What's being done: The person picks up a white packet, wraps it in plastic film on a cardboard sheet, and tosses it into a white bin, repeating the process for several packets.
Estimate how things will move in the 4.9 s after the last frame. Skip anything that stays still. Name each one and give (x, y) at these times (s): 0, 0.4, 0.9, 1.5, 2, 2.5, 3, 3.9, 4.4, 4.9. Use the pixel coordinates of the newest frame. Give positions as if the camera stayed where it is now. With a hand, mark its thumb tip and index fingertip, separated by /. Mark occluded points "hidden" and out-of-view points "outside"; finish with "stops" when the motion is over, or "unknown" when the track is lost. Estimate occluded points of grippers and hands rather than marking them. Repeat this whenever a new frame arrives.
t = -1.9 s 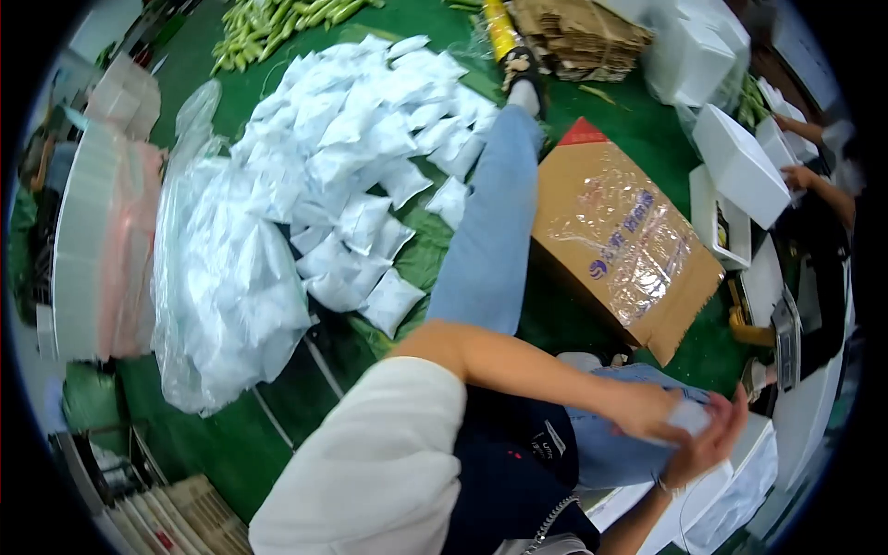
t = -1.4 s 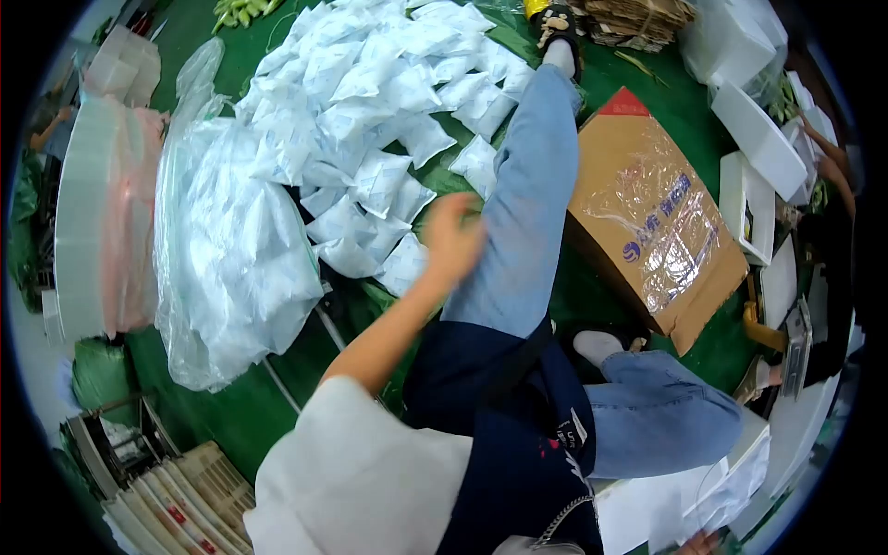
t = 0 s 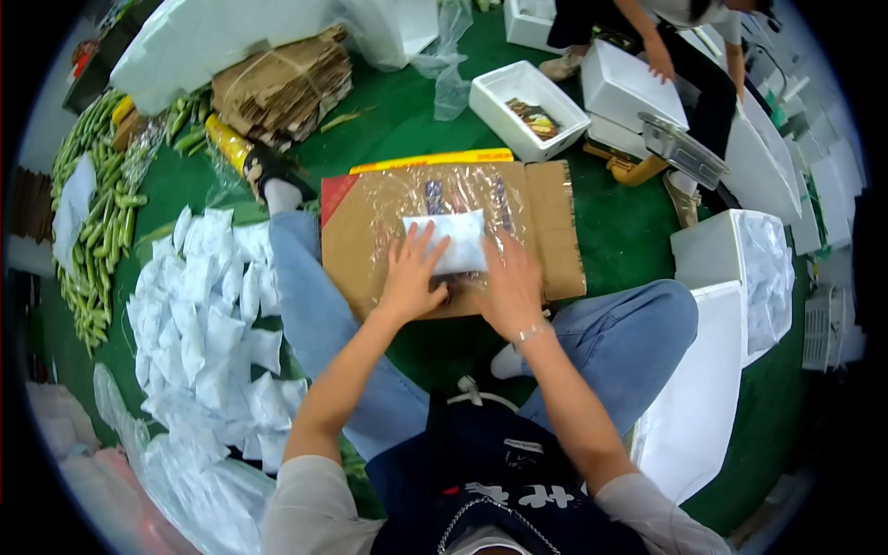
white packet: (448, 241) (438, 236) (440, 253) (460, 264) (434, 291) (448, 260) (442, 435) (523, 409) hidden hidden
clear plastic film: (451, 198) (429, 240) (438, 223) (437, 214) (437, 224) (432, 209) (437, 214) (454, 215) stops
left hand: (436, 279)/(434, 234) (384, 294)/(372, 300) (438, 280)/(445, 229) (460, 275)/(449, 247) (437, 256)/(432, 245) (467, 233)/(440, 226) (476, 402)/(461, 403) (549, 413)/(559, 382) (351, 425)/(339, 415) (304, 454)/(302, 480)
right hand: (484, 291)/(496, 242) (463, 274)/(460, 214) (458, 284)/(451, 234) (484, 246)/(477, 231) (470, 312)/(460, 253) (434, 207)/(426, 225) (430, 280)/(428, 256) (524, 420)/(531, 406) (776, 341)/(778, 329) (601, 346)/(597, 325)

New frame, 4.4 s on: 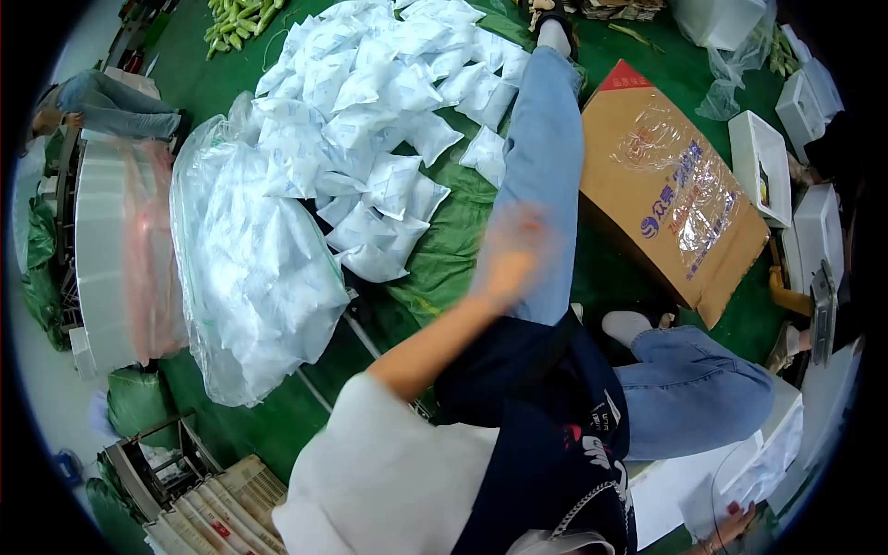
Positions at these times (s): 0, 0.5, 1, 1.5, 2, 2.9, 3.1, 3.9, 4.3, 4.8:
white packet: (380, 253) (370, 240) (734, 166) (704, 158) (701, 170) (660, 225) (659, 219) (635, 252) (647, 293) (701, 285)
clear plastic film: (680, 187) (680, 187) (680, 187) (667, 162) (683, 166) (674, 173) (676, 173) (671, 161) (676, 177) (676, 177)
left hand: (540, 260)/(530, 242) (380, 253)/(352, 274) (714, 193)/(709, 171) (626, 156)/(608, 156) (677, 171)/(709, 160) (667, 195)/(653, 201) (681, 202)/(671, 184) (650, 252)/(631, 290) (643, 268)/(629, 305) (676, 227)/(672, 240)
right hand: (756, 503)/(761, 498) (754, 366)/(762, 350) (688, 218)/(747, 181) (685, 195)/(725, 171) (689, 194)/(703, 155) (667, 272)/(693, 233) (660, 264)/(681, 220) (682, 170)/(663, 159) (716, 273)/(697, 267) (696, 324)/(743, 305)

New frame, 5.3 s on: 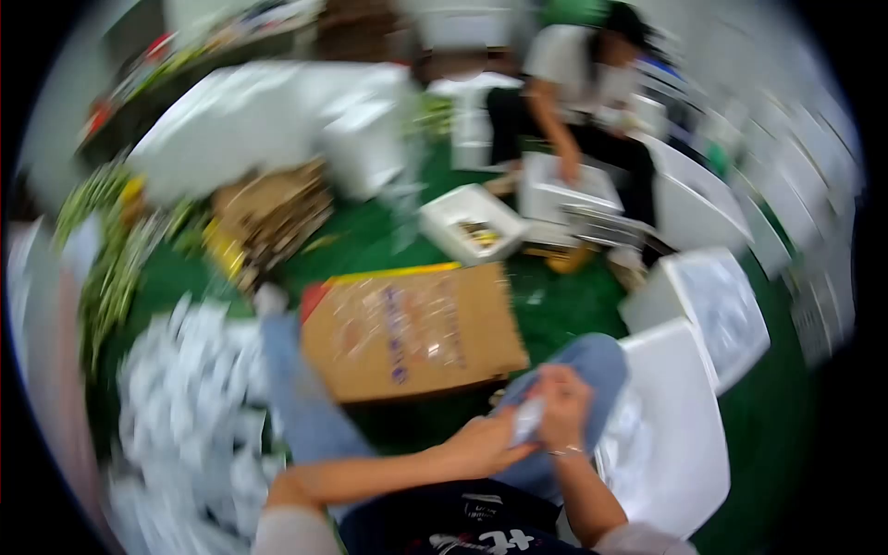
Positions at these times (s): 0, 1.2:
left hand: (535, 447)/(527, 409) (264, 470)/(238, 455)
right hand: (554, 377)/(544, 385) (367, 430)/(362, 394)

